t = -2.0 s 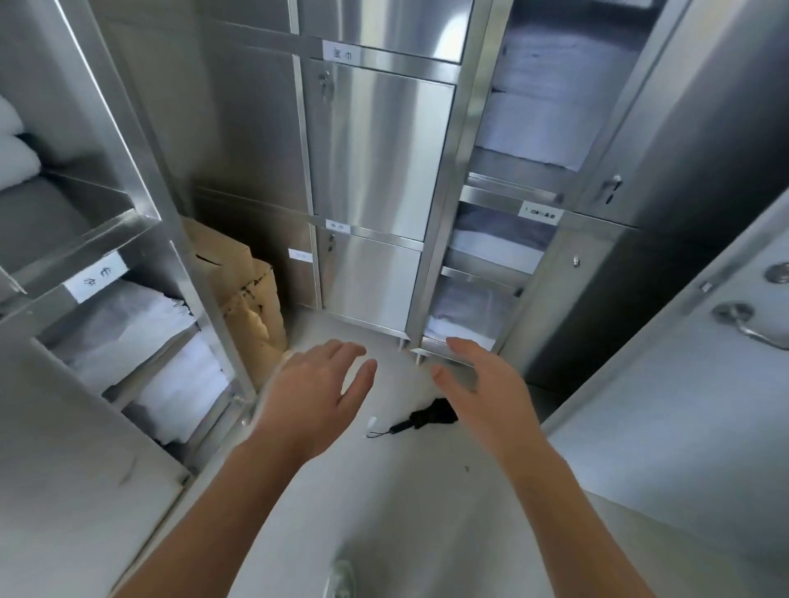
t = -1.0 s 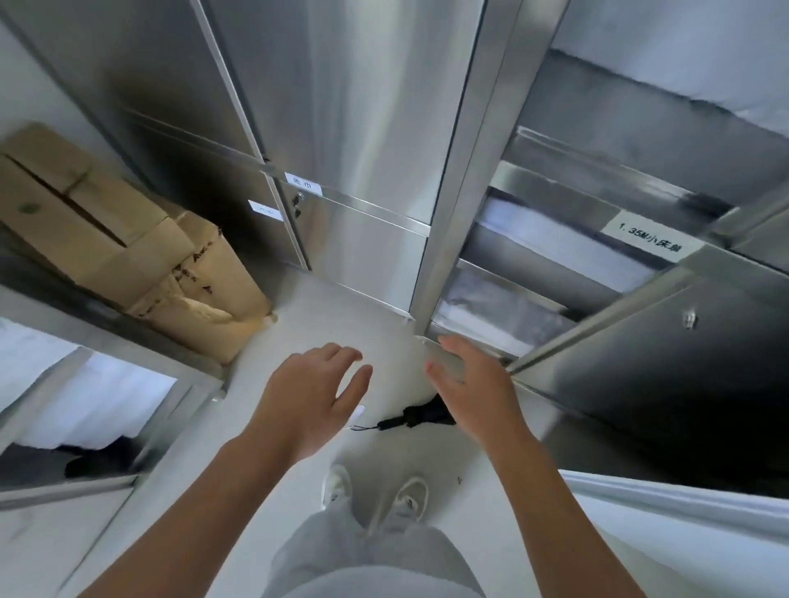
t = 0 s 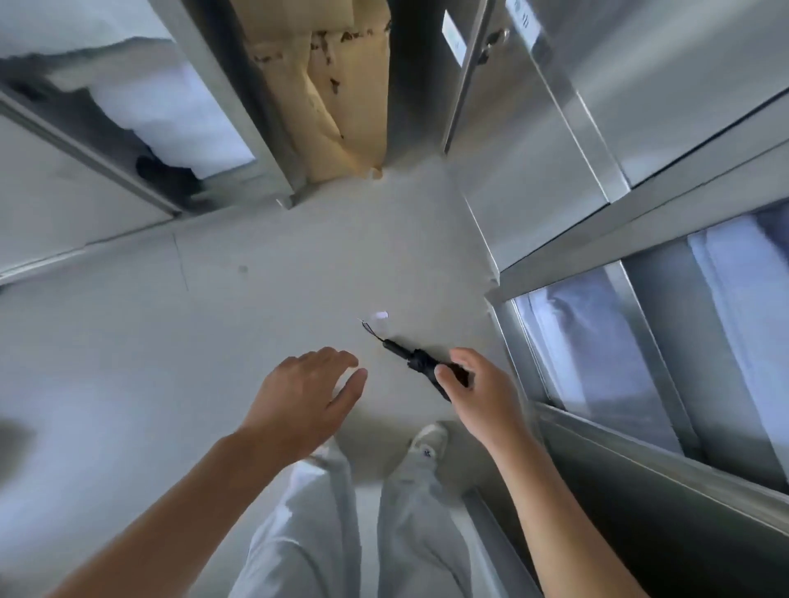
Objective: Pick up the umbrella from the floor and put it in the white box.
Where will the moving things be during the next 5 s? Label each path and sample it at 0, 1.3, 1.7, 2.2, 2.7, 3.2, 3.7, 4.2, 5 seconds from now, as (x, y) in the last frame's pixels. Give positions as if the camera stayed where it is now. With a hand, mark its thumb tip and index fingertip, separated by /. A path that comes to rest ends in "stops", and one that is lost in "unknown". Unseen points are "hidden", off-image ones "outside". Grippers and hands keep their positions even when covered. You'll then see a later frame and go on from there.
black folding umbrella: (427, 364) (427, 364) (423, 365) (427, 379) (420, 389) (418, 334) (401, 209) outside hidden
left hand: (358, 372)/(354, 367) (365, 384)/(361, 387) (371, 375)/(368, 379) (383, 383)/(380, 388) (386, 395)/(381, 397) (380, 356)/(372, 352) (177, 198)/(189, 198) unknown
right hand: (440, 368)/(447, 354) (399, 380)/(405, 373) (411, 368)/(419, 355) (418, 388)/(431, 380) (410, 398)/(421, 395) (404, 354)/(424, 342) (335, 272)/(398, 220) unknown

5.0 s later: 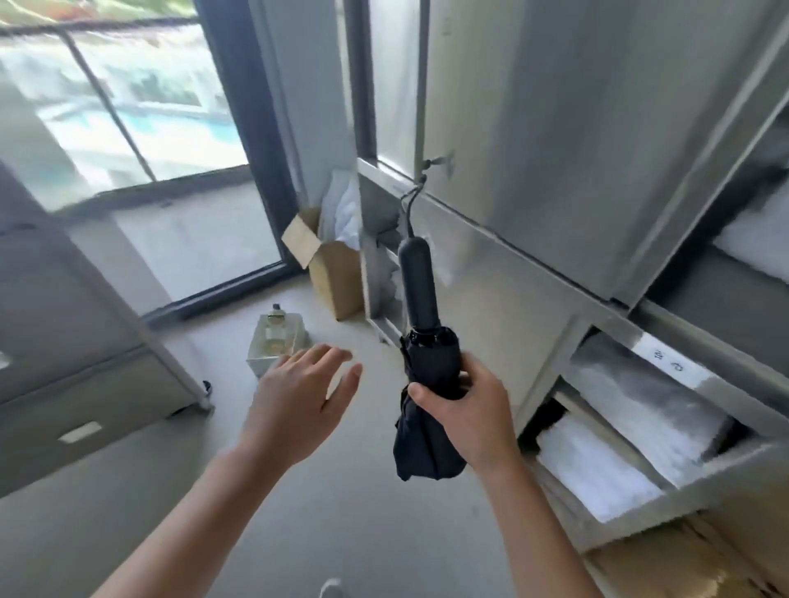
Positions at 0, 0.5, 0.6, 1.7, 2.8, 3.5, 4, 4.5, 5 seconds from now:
black folding umbrella: (430, 364) (234, 294) (230, 278) (200, 189) (251, 242) (275, 309) (280, 320) (268, 317) (254, 327)
left hand: (357, 366)/(353, 366) (176, 320)/(186, 329) (171, 302)/(183, 311) (167, 197)/(173, 213) (210, 242)/(213, 252) (248, 313)/(246, 320) (256, 321)/(253, 328) (247, 329)/(245, 337) (239, 331)/(237, 339)
right hand: (414, 391)/(430, 372) (228, 322)/(247, 304) (224, 305)/(242, 289) (199, 202)/(203, 197) (246, 247)/(252, 246) (269, 312)/(276, 314) (274, 322)/(283, 325) (263, 321)/(270, 322) (247, 331)/(256, 334)

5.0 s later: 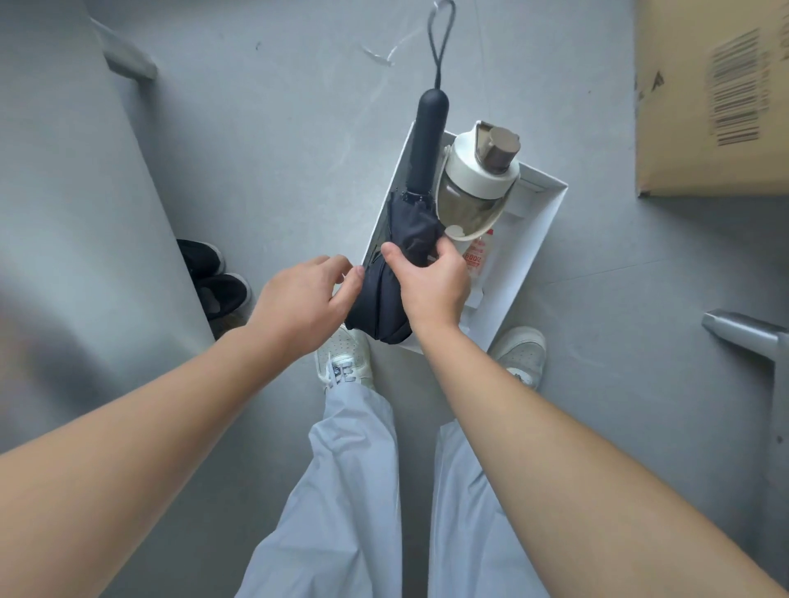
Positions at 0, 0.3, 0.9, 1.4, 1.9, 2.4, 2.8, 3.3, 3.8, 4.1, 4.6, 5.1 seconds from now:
black folding umbrella: (411, 228) (398, 224) (509, 257) (486, 257) (488, 256) (488, 256) (488, 256) (491, 255) (523, 276) (608, 293) hidden hidden
white box with a water bottle inside: (466, 247) (466, 247) (466, 247) (466, 247) (466, 247) (466, 247) (445, 248) (446, 248) (467, 269) (497, 282) hidden hidden
left hand: (358, 267)/(345, 287) (361, 278)/(347, 301) (389, 281)/(374, 302) (403, 278)/(388, 296) (406, 270)/(395, 274) (391, 235)/(377, 211) (384, 241)/(377, 238) (372, 239)/(373, 251) (377, 273)/(363, 299) (367, 299)/(358, 346) unknown
right hand: (383, 243)/(409, 251) (378, 233)/(406, 241) (481, 280)/(505, 271) (477, 266)/(497, 277) (511, 280)/(541, 257) (519, 271)/(544, 260) (505, 282)/(520, 272) (511, 286)/(526, 303) (546, 309)/(569, 326) (644, 337)/(636, 322) unknown

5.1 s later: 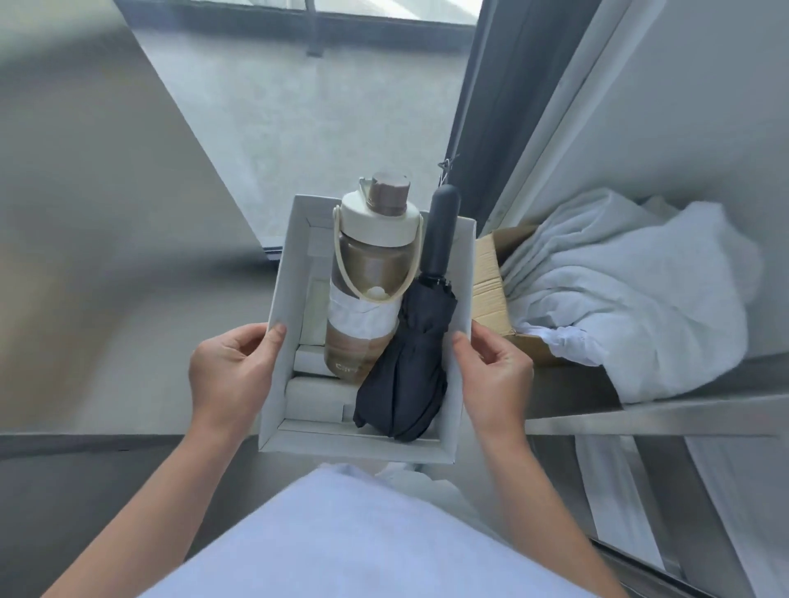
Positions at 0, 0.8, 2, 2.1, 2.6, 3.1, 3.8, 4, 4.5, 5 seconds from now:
black folding umbrella: (420, 321) (329, 435) outside outside outside outside outside outside outside outside
white box with a water bottle inside: (367, 329) (267, 470) outside outside outside outside outside outside outside outside
left hand: (279, 322)/(286, 330) (133, 523)/(120, 507) outside outside outside outside outside outside outside outside
right hand: (457, 335)/(465, 323) (379, 418)/(388, 391) outside outside outside outside outside outside outside outside

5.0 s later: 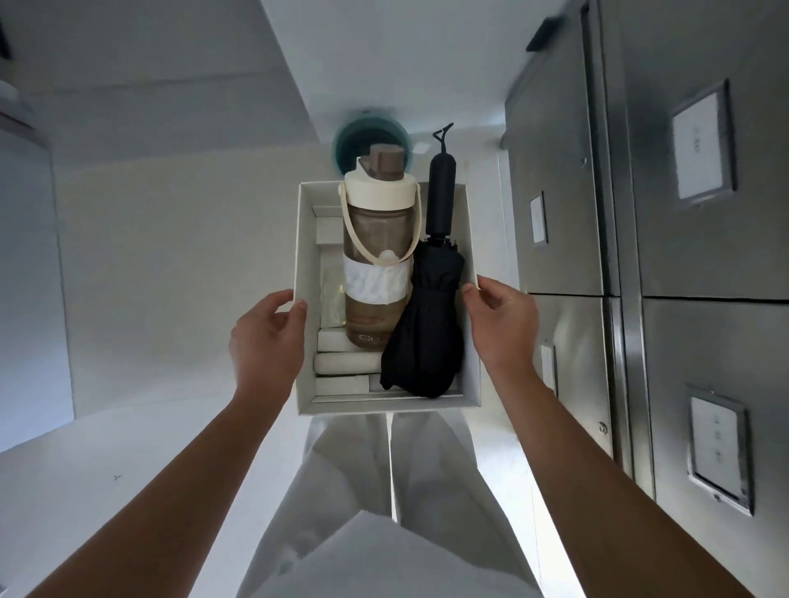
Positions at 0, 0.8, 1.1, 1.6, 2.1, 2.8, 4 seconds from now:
black folding umbrella: (432, 284) (424, 292) (414, 286) (421, 280) (430, 286) (428, 284) (404, 283)
white box with a water bottle inside: (385, 298) (401, 293) (393, 287) (400, 279) (415, 269) (414, 267) (399, 262)
left hand: (300, 298)/(296, 290) (359, 288)/(358, 287) (359, 281)/(357, 279) (364, 272)/(364, 268) (388, 246)/(389, 244) (385, 290)/(366, 291) (360, 278)/(353, 277)
right hand: (469, 283)/(468, 280) (443, 300)/(450, 310) (431, 294)/(437, 303) (436, 294)/(439, 299) (431, 301)/(434, 299) (452, 270)/(468, 264) (429, 283)/(446, 285)

